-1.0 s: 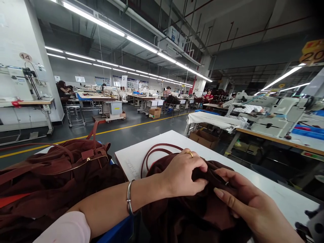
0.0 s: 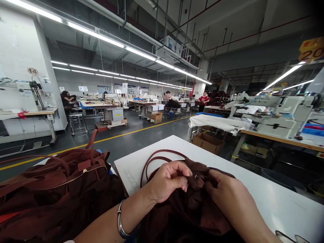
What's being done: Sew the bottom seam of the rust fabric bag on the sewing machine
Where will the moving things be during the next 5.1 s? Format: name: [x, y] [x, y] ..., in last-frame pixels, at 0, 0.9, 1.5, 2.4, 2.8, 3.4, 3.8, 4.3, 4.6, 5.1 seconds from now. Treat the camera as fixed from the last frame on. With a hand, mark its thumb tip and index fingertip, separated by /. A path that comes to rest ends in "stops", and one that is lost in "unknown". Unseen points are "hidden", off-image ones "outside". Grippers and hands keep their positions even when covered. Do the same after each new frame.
rust fabric bag with leather handles and dark brown lining: [190, 206] [189, 205] [187, 200] [190, 198] [190, 194] [189, 193] [189, 193] [193, 192] [191, 191] [194, 192]
left hand: [189, 181]/[184, 176] [190, 177]/[192, 173] [186, 170]/[181, 165] [192, 171]/[189, 165] [186, 170]/[183, 163] [190, 171]/[188, 166] [187, 166]/[187, 167] [189, 171]/[197, 172] [187, 159]/[187, 161] [186, 157]/[186, 159]
right hand: [212, 182]/[208, 184] [205, 180]/[203, 185] [201, 169]/[197, 171] [207, 180]/[193, 174] [198, 167]/[191, 165] [198, 176]/[190, 178] [196, 171]/[196, 173] [200, 169]/[197, 173] [201, 168]/[199, 173] [204, 166]/[199, 165]

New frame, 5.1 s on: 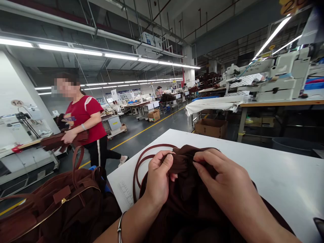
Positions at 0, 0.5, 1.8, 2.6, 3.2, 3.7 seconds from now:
rust fabric bag with leather handles and dark brown lining: [191, 199] [191, 200] [192, 198] [191, 197] [191, 194] [189, 192]
left hand: [173, 153]/[175, 155] [176, 157]/[174, 158] [184, 168]/[182, 160] [182, 166]/[180, 155] [186, 169]/[182, 157] [184, 167]/[189, 163]
right hand: [198, 160]/[192, 160] [192, 161]/[185, 159] [190, 152]/[190, 157] [192, 161]/[185, 160] [193, 160]/[192, 168] [195, 157]/[195, 165]

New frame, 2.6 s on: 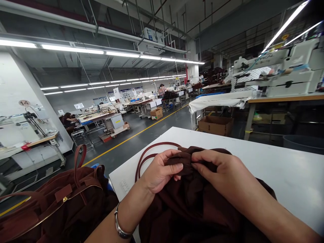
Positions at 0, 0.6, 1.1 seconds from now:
left hand: [186, 168]/[184, 155] [190, 171]/[186, 157] [188, 168]/[194, 163]
right hand: [197, 162]/[189, 161] [198, 160]/[197, 170] [201, 158]/[201, 166]

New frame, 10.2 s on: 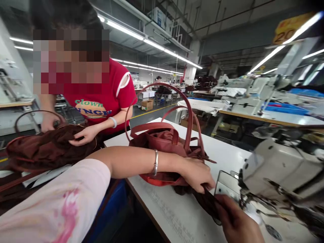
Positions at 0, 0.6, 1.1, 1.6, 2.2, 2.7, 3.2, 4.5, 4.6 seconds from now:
rust fabric bag with leather handles and dark brown lining: [167, 152] [172, 157] [173, 159] [173, 158] [173, 157] [173, 159] [170, 159] [172, 162] [173, 159]
left hand: [203, 191]/[202, 190] [213, 193]/[215, 197] [211, 197]/[207, 203] [212, 198]/[209, 204] [213, 203]/[214, 205] [212, 207]/[212, 207] [205, 201]/[205, 206] [197, 202]/[193, 207] [198, 201]/[196, 206]
right hand: [216, 206]/[213, 201] [225, 212]/[225, 214] [223, 214]/[218, 219] [217, 210]/[213, 215] [221, 210]/[216, 215] [221, 213]/[217, 220] [212, 213]/[208, 210] [218, 201]/[214, 200] [220, 201]/[213, 198]

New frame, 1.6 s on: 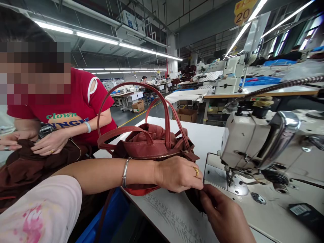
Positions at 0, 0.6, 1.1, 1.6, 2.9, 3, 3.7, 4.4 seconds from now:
left hand: [194, 181]/[193, 187] [197, 185]/[199, 187] [196, 189]/[197, 189] [190, 185]/[191, 190] [185, 189]/[182, 194] [185, 187]/[184, 193] [200, 178]/[201, 179] [201, 180]/[205, 178]
right hand: [200, 191]/[200, 196] [203, 190]/[202, 196] [204, 193]/[203, 200] [199, 195]/[198, 193] [204, 182]/[202, 182] [206, 182]/[201, 180] [207, 182]/[202, 181] [201, 183]/[201, 183]

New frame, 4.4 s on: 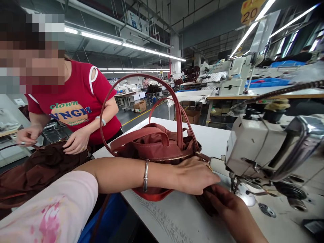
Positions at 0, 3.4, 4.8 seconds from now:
rust fabric bag with leather handles and dark brown lining: [159, 155] [171, 158] [173, 159]
left hand: [204, 187]/[209, 185] [216, 193]/[216, 196] [215, 201]/[210, 202]
right hand: [204, 190]/[203, 190] [222, 199]/[217, 201] [223, 199]/[216, 204]

